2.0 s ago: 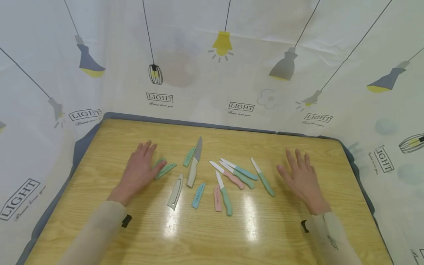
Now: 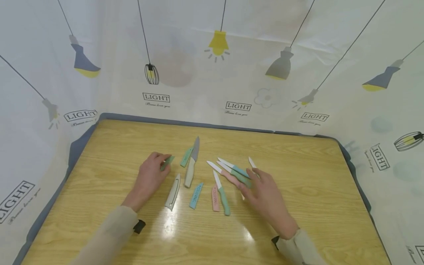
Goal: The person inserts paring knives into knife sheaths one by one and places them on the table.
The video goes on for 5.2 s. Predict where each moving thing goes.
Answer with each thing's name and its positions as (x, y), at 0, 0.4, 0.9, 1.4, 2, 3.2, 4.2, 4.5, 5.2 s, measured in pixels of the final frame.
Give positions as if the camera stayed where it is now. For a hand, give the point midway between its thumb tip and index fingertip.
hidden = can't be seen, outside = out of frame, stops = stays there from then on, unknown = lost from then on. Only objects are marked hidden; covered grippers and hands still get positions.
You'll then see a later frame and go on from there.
green knife sheath: (167, 163) (175, 163) (181, 164) (181, 165) (180, 166) (192, 163) (197, 165) stops
left hand: (172, 160) (179, 157) (182, 156) (182, 157) (182, 156) (192, 154) (197, 157) (197, 157) (200, 159)
right hand: (243, 176) (229, 184) (225, 192) (226, 193) (230, 191) (225, 189) (220, 189) stops

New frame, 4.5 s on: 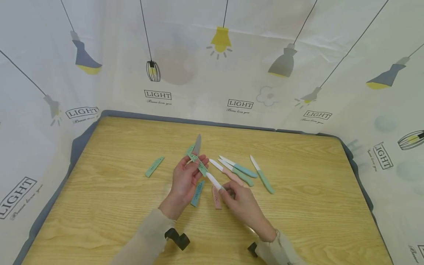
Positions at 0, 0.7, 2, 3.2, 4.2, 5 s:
green knife sheath: (198, 163) (201, 164) (206, 169) (211, 170) (281, 158) (289, 158)
green paring knife: (223, 190) (222, 190) (220, 188) (226, 183) (286, 169) (293, 169)
left hand: (199, 155) (202, 157) (207, 161) (212, 163) (174, 153) (161, 155)
right hand: (220, 188) (219, 188) (217, 185) (224, 181) (283, 170) (290, 170)

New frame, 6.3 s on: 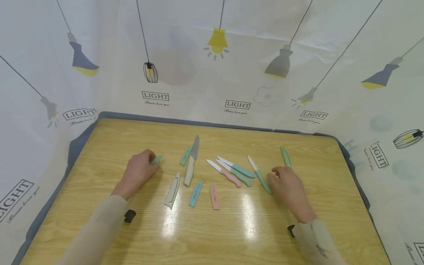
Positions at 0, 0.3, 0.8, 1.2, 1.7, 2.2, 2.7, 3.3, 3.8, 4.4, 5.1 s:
green knife sheath: (156, 160) (160, 160) (168, 163) (176, 164) (181, 165) (186, 164) (191, 162) (196, 162) stops
green paring knife: (259, 174) (258, 173) (258, 173) (260, 173) (265, 173) (257, 177) (245, 179) (234, 183) (226, 185) (225, 187) (222, 188)
left hand: (159, 160) (163, 159) (173, 157) (179, 156) (184, 155) (188, 155) (194, 153) (197, 153) (199, 154) stops
right hand: (269, 171) (260, 172) (258, 173) (259, 173) (264, 173) (255, 177) (245, 180) (233, 183) (227, 185) (224, 187) (220, 187)

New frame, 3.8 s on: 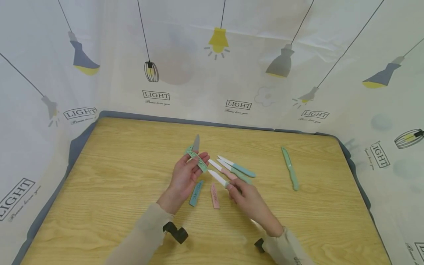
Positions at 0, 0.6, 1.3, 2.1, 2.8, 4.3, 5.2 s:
green knife sheath: (198, 161) (199, 162) (200, 163) (202, 165) (205, 167) (209, 171) (231, 164)
green paring knife: (227, 185) (226, 187) (222, 188) (220, 186) (219, 186) (221, 185) (241, 177)
left hand: (200, 153) (200, 153) (202, 155) (204, 157) (206, 159) (210, 163) (201, 161)
right hand: (227, 185) (225, 186) (221, 186) (219, 185) (218, 184) (217, 183) (241, 178)

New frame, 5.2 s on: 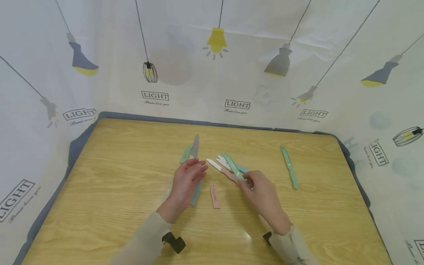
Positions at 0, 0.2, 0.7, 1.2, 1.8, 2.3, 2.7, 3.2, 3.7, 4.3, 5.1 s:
green knife sheath: (231, 163) (243, 162) (271, 156) (289, 155) (296, 157) stops
green paring knife: (240, 177) (251, 175) (278, 170) (295, 168) (301, 169) stops
left hand: (201, 161) (193, 160) (180, 158) (173, 158) (169, 157) (168, 155) (170, 153) (181, 150) (186, 149) stops
right hand: (241, 178) (250, 176) (275, 170) (292, 168) (298, 169) (298, 170) (298, 170) (299, 168) (293, 169) (289, 171) (287, 172)

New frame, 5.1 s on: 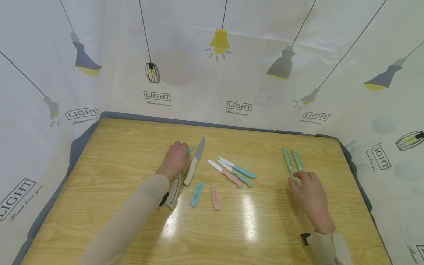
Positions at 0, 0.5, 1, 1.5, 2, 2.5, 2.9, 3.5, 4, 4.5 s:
green knife sheath: (189, 151) (183, 148) (180, 149) (179, 153) (180, 161) (182, 165) (185, 166) (186, 167) (185, 167) (189, 166)
left hand: (188, 151) (184, 148) (184, 144) (183, 147) (182, 152) (184, 156) (186, 157) (188, 158) (189, 158) (193, 157)
right hand: (288, 174) (283, 174) (274, 174) (268, 174) (256, 173) (243, 175) (238, 172) (236, 172) (238, 172) (241, 173)

